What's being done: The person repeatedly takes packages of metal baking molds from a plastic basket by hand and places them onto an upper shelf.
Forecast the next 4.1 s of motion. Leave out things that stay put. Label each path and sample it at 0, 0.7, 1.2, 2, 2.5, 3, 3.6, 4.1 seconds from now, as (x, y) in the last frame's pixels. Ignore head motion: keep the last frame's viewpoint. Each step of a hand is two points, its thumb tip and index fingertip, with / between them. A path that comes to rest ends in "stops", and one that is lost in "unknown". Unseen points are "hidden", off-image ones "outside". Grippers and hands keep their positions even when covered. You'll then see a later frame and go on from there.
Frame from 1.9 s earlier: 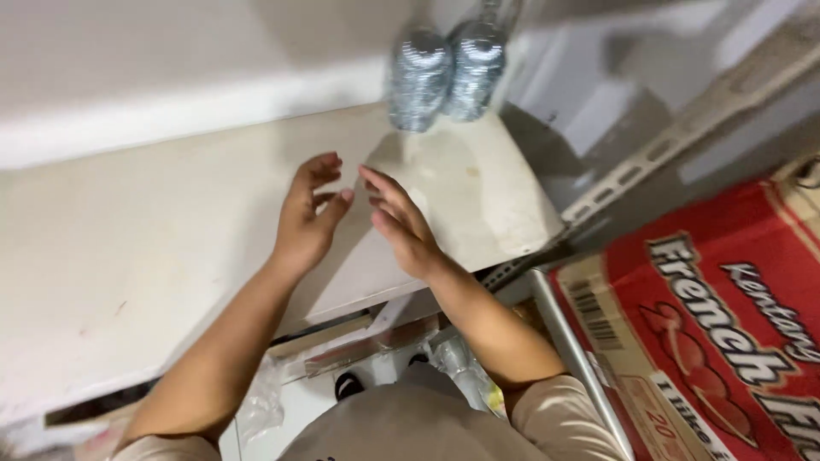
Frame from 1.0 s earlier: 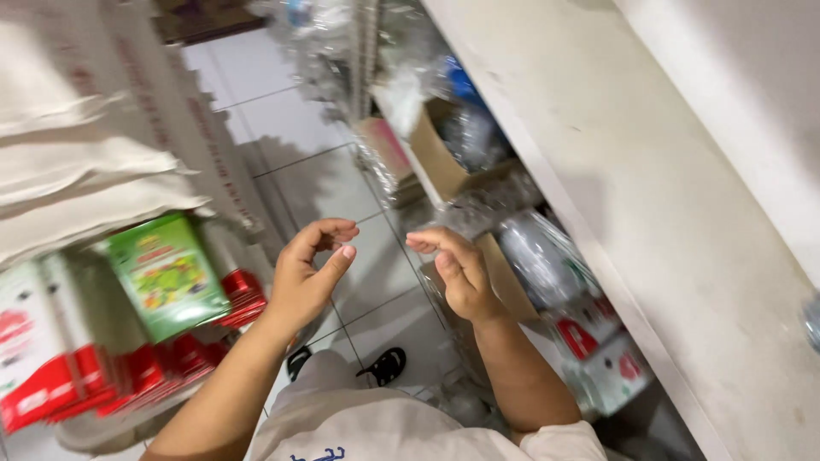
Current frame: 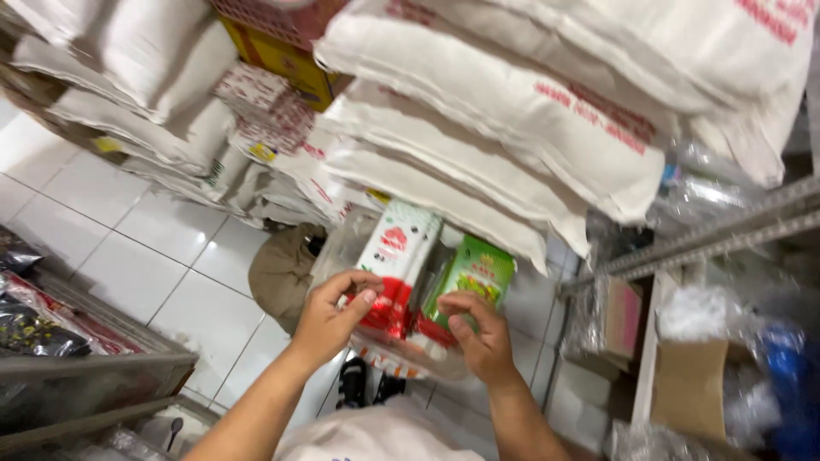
wrapped stack of metal baking molds: hidden outside outside outside outside outside outside (233, 65)
left hand: (371, 295)/(377, 282) (336, 250)/(343, 242) (242, 180)/(252, 177) (222, 182)/(234, 180) (208, 123)/(222, 124) outside outside outside
right hand: (452, 318)/(445, 303) (389, 275)/(381, 263) (315, 212)/(311, 203) (283, 176)/(282, 173) (280, 145)/(276, 136) outside outside outside

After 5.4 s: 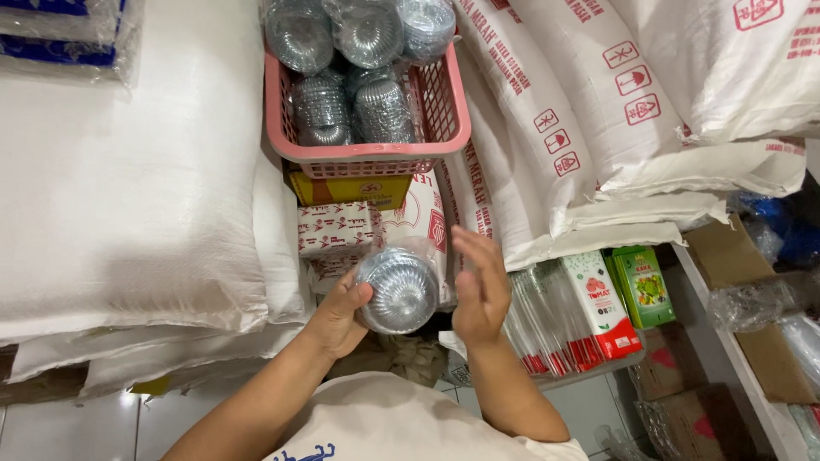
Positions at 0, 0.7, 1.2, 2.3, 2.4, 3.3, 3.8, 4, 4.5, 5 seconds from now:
wrapped stack of metal baking molds: (396, 289) (411, 280) (489, 314) (670, 388) (666, 394) (804, 357) outside outside outside outside
left hand: (364, 288)/(390, 260) (395, 302)/(405, 269) (457, 301)/(453, 290) (600, 361)/(578, 341) (591, 362)/(571, 345) (704, 350)/(680, 331) (810, 347)/(777, 335) outside/(816, 344) outside outside
right hand: (464, 271)/(456, 242) (409, 311)/(409, 273) (506, 297)/(486, 285) (649, 367)/(618, 343) (645, 369)/(617, 345) (751, 342)/(719, 325) outside/(811, 340) outside outside outside

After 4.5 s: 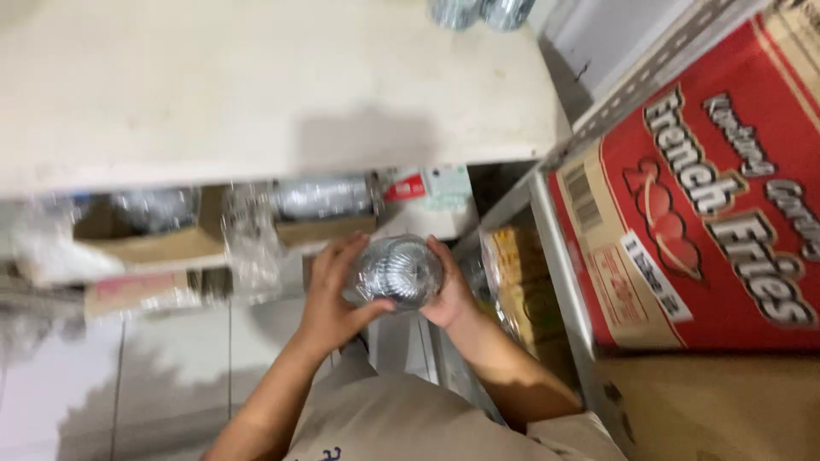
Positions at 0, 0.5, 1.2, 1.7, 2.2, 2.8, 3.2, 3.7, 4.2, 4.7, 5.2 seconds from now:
wrapped stack of metal baking molds: (398, 271) (427, 32) outside outside outside outside outside hidden hidden hidden hidden
left hand: (393, 309)/(361, 241) (400, 163)/(388, 91) (510, 42)/(518, 3) (492, 57)/(510, 11) (498, 55)/(495, 3) (362, 160)/(359, 142) (331, 302)/(329, 296) outside outside outside outside
right hand: (434, 240)/(399, 244) (399, 159)/(439, 90) (558, 22)/(623, 4) (519, 35)/(572, 4) (529, 31)/(581, 13) (450, 147)/(440, 139) (426, 210)/(415, 217) (306, 392)/(294, 395) outside outside outside

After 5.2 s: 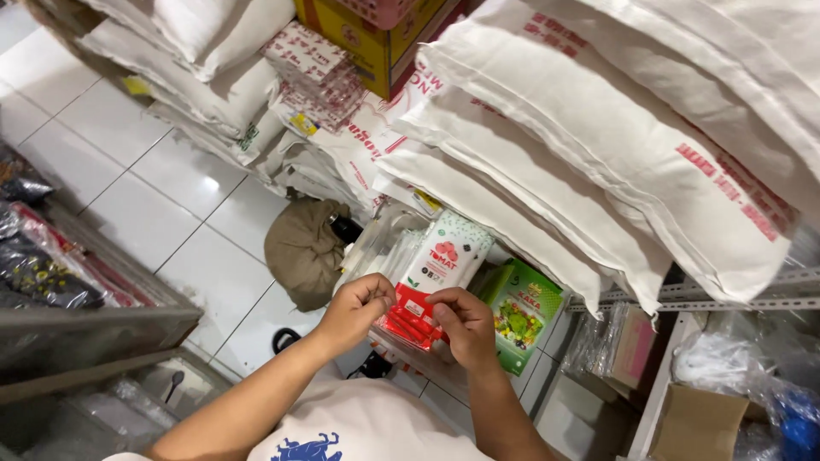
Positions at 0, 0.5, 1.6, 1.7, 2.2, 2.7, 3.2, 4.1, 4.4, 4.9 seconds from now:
left hand: (385, 305)/(392, 305) (323, 229)/(327, 228) (249, 130)/(257, 129) (254, 124)/(259, 127) outside outside outside outside outside/(257, 15) outside/(252, 15)
right hand: (439, 308)/(431, 304) (381, 241)/(375, 235) (314, 139)/(309, 138) (329, 123)/(325, 122) outside outside outside outside outside outside

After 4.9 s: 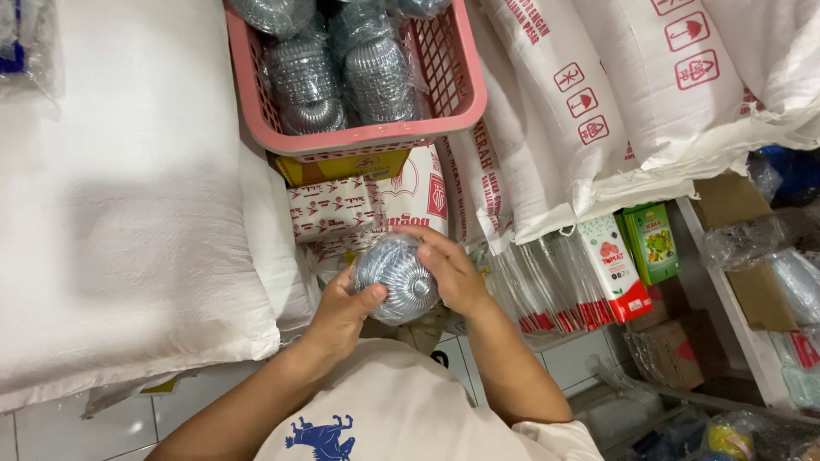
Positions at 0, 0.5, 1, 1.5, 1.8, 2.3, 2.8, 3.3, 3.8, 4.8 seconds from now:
wrapped stack of metal baking molds: (396, 278) (429, 308) (566, 356) (664, 441) (633, 441) (630, 394) (677, 360) (749, 346) (768, 326) outside
left hand: (378, 288)/(385, 261) (414, 317)/(420, 291) (548, 389)/(532, 323) (607, 440)/(599, 378) (598, 438)/(600, 401) (614, 389)/(602, 358) (652, 341)/(626, 328) (727, 341)/(690, 318) (753, 321)/(712, 307) outside
right hand: (418, 246)/(393, 232) (429, 309)/(428, 262) (597, 355)/(565, 330) (686, 460)/(693, 411) (620, 447)/(632, 394) (644, 398)/(624, 375) (702, 361)/(676, 332) (763, 331)/(731, 309) (779, 312)/(745, 292) outside

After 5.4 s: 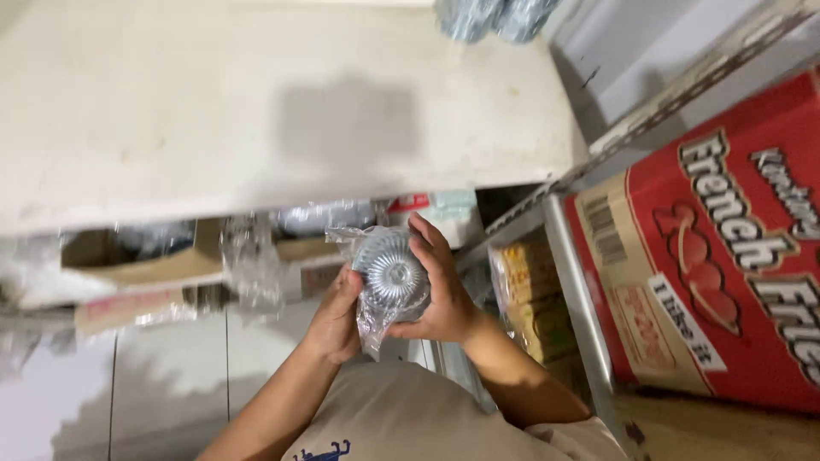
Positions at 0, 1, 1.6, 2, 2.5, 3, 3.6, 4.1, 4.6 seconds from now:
wrapped stack of metal baking molds: (391, 273) outside (538, 6) (520, 20) (489, 10) (489, 10) (489, 10) hidden hidden
left hand: (352, 272)/(384, 241) (429, 130)/(434, 126) (471, 75)/(466, 50) (507, 51)/outside (500, 43)/outside (328, 172)/(358, 172) (226, 387)/(231, 364) outside outside
right hand: (383, 324)/(412, 241) (524, 1)/outside (587, 28)/(596, 21) (553, 46)/(565, 32) (533, 57)/(575, 44) (490, 175)/(457, 145) (277, 336)/(241, 328) outside outside

